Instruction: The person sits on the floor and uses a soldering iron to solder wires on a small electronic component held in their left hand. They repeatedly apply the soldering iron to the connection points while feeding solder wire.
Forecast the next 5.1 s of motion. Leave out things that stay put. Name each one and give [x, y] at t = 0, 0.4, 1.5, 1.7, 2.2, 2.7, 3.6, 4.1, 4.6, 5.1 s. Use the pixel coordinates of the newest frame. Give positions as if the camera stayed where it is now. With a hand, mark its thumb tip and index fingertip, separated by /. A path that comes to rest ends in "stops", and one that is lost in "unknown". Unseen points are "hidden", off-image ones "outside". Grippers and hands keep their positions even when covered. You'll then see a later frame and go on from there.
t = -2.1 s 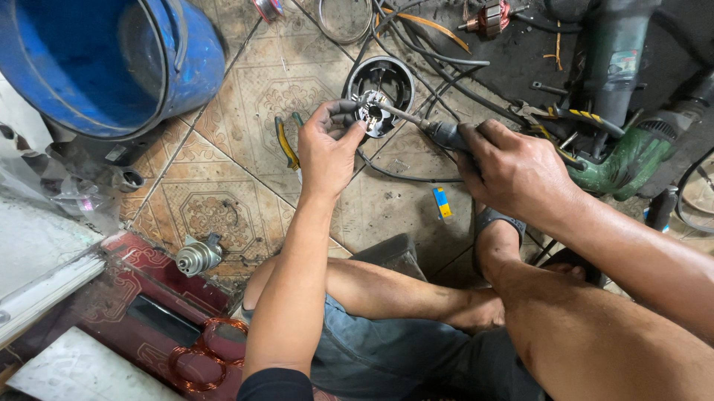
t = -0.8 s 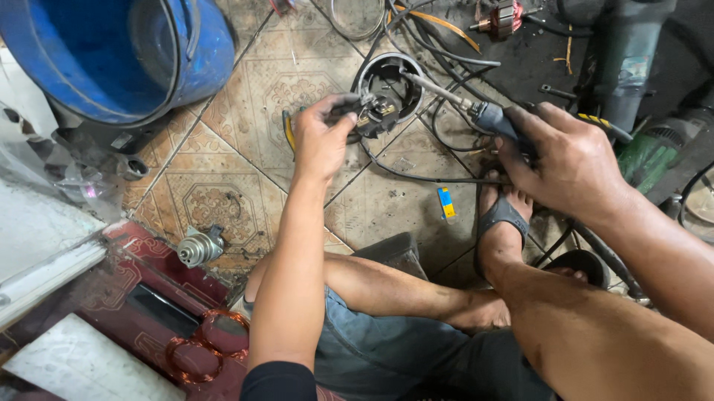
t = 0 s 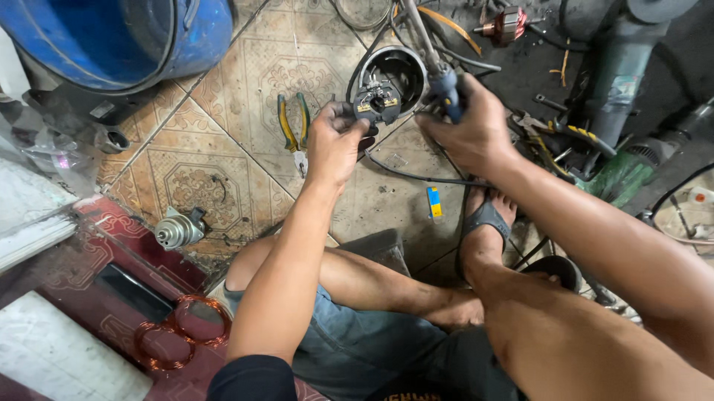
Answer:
soldering iron with blue handle: [442, 76] [437, 95] [454, 88] [450, 90] [452, 83] [454, 74] [452, 75] [484, 76] [509, 102] [530, 103]
round black brush holder plate: [377, 104] [391, 114] [393, 122] [395, 120] [396, 122] [398, 125] [395, 121] [365, 112] [368, 101] [371, 101]
left hand: [364, 121]/[357, 111] [382, 128]/[374, 113] [387, 134]/[387, 112] [390, 137]/[390, 115] [389, 137]/[388, 114] [390, 141]/[398, 122] [404, 139]/[397, 115] [371, 127]/[356, 86] [374, 120]/[353, 85] [338, 87]/[307, 71]
right hand: [418, 116]/[434, 96] [412, 112]/[435, 97] [423, 115]/[448, 108] [424, 117]/[447, 106] [421, 115]/[446, 105] [420, 117]/[448, 99] [413, 126]/[434, 116] [448, 114]/[464, 114] [491, 135]/[503, 132] [508, 135]/[522, 135]

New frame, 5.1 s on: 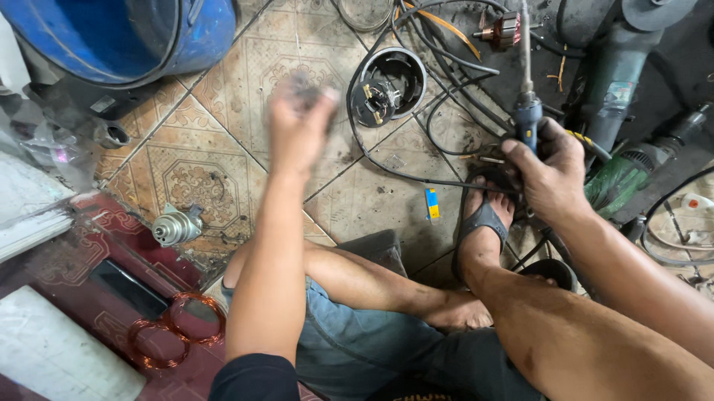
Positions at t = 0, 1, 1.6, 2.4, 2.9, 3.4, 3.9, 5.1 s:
soldering iron with blue handle: [528, 108] [522, 130] [480, 158] [456, 148] stops
thin solder wire: [298, 37] [298, 37] [312, 46] [328, 57] [330, 54] [330, 54] [326, 55] [318, 55]
left hand: [339, 88]/[309, 71] [340, 119]/[338, 127] [352, 112]/[351, 105] [367, 115]/[369, 104] [370, 112]/[371, 113] [365, 113]/[370, 114] [364, 102]/[372, 98] [359, 111]/[357, 105]
right hand: [506, 139]/[519, 140] [517, 156]/[521, 148] [496, 189]/[504, 157] [469, 175]/[475, 154] [469, 176]/[475, 155] [469, 176]/[476, 159] [468, 176]/[477, 157] [467, 172]/[473, 150]

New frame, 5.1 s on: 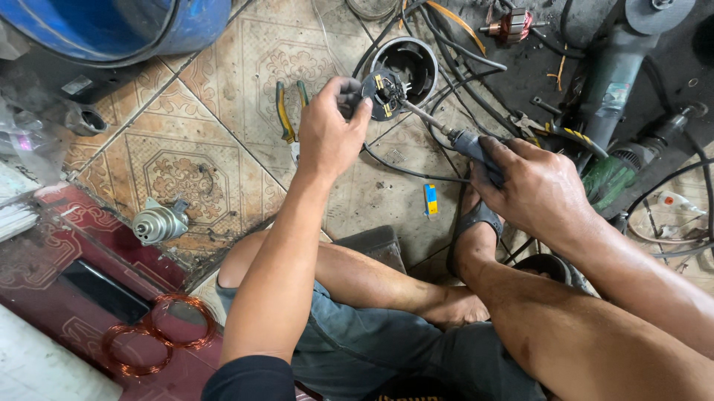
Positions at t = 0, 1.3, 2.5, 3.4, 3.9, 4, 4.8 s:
soldering iron with blue handle: [464, 141] [466, 142] outside outside outside outside [507, 144]
metal coil spring: hidden hidden hidden outside outside outside [347, 143]
left hand: [369, 101]/[366, 95] [373, 104]/[366, 88] [462, 120]/[458, 107] outside outside outside [345, 114]/[358, 121]
right hand: [478, 167]/[483, 145] [479, 169]/[489, 148] outside outside outside outside [508, 171]/[515, 161]

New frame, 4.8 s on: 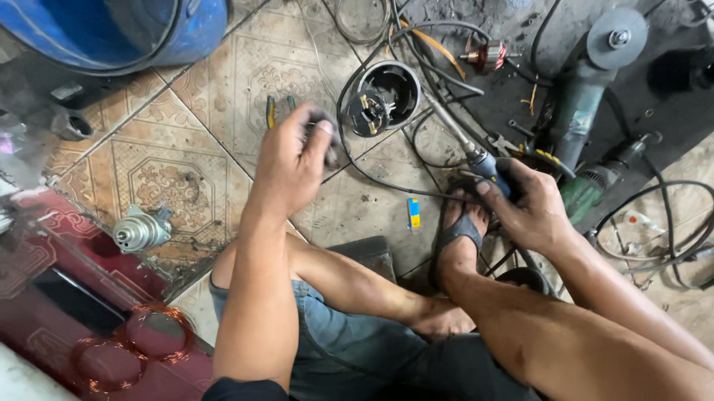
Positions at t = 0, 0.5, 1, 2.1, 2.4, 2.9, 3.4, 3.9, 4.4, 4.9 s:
soldering iron with blue handle: [481, 162] [457, 127] [475, 105] [460, 171] [459, 165] [452, 159] [446, 158] stops
metal coil spring: [330, 154] hidden hidden [339, 106] stops
left hand: [329, 126]/[341, 133] [387, 194]/[399, 200] [402, 170]/[400, 157] [365, 130]/[369, 131] [362, 128]/[363, 128] [371, 125]/[371, 125] stops
right hand: [481, 186]/[489, 177] [421, 179]/[439, 164] [413, 148]/[440, 145] [473, 198]/[476, 173] [474, 193]/[479, 169] [467, 190]/[472, 165] [460, 188]/[465, 163] [457, 191]/[463, 163] stops

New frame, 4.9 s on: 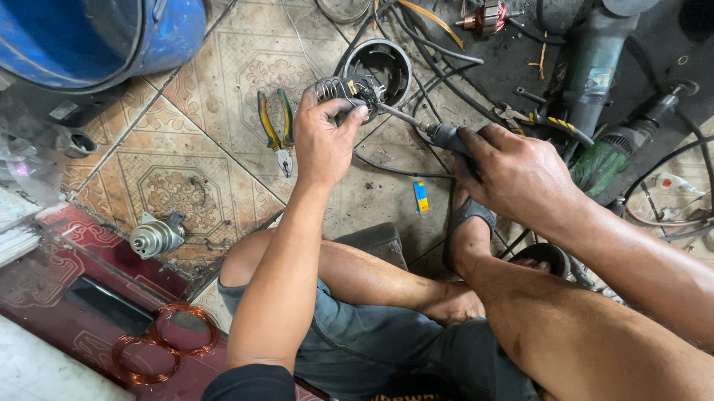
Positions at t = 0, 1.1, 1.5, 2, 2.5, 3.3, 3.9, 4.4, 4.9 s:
soldering iron with blue handle: [442, 135] [442, 135] [442, 135] [440, 135] [441, 136] [441, 136] [442, 135] [494, 104] outside
right hand: [457, 171]/[464, 142] [457, 171]/[464, 142] [456, 172]/[463, 143] [456, 173]/[462, 140] [455, 173]/[461, 142] [454, 171]/[463, 145] [456, 171]/[463, 138] [517, 140]/[520, 111] [695, 17]/[705, 3]

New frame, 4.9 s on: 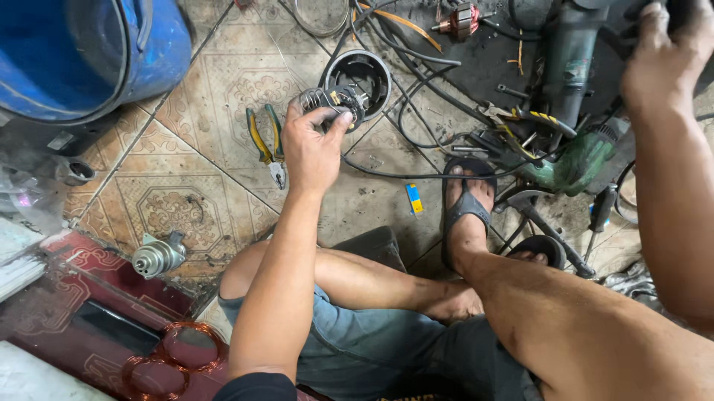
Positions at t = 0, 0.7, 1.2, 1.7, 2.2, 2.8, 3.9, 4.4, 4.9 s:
soldering iron with blue handle: [681, 11] [670, 30] [612, 27] [619, 19] [617, 18] [618, 20] outside stops
round black brush holder plate: [346, 106] [343, 109] [346, 106] [346, 108] [347, 109] [347, 108] [345, 109] [341, 112] [322, 108]
metal coil spring: [314, 100] [313, 101] [315, 103] [315, 102] [315, 102] [315, 102] hidden hidden [243, 92]
left hand: [348, 114]/[344, 111] [348, 115]/[342, 113] [350, 116]/[342, 109] [349, 115]/[344, 113] [350, 116]/[345, 112] [349, 116]/[344, 112] [244, 115]/[229, 138] [335, 118]/[322, 110] [316, 110]/[301, 94]
right hand: [662, 6]/outside [666, 44]/[693, 19] [599, 37]/[616, 22] [599, 42]/[637, 13] [607, 38]/[665, 3] [603, 40]/[680, 0] [608, 51]/[658, 1] [572, 63]/[608, 9] outside

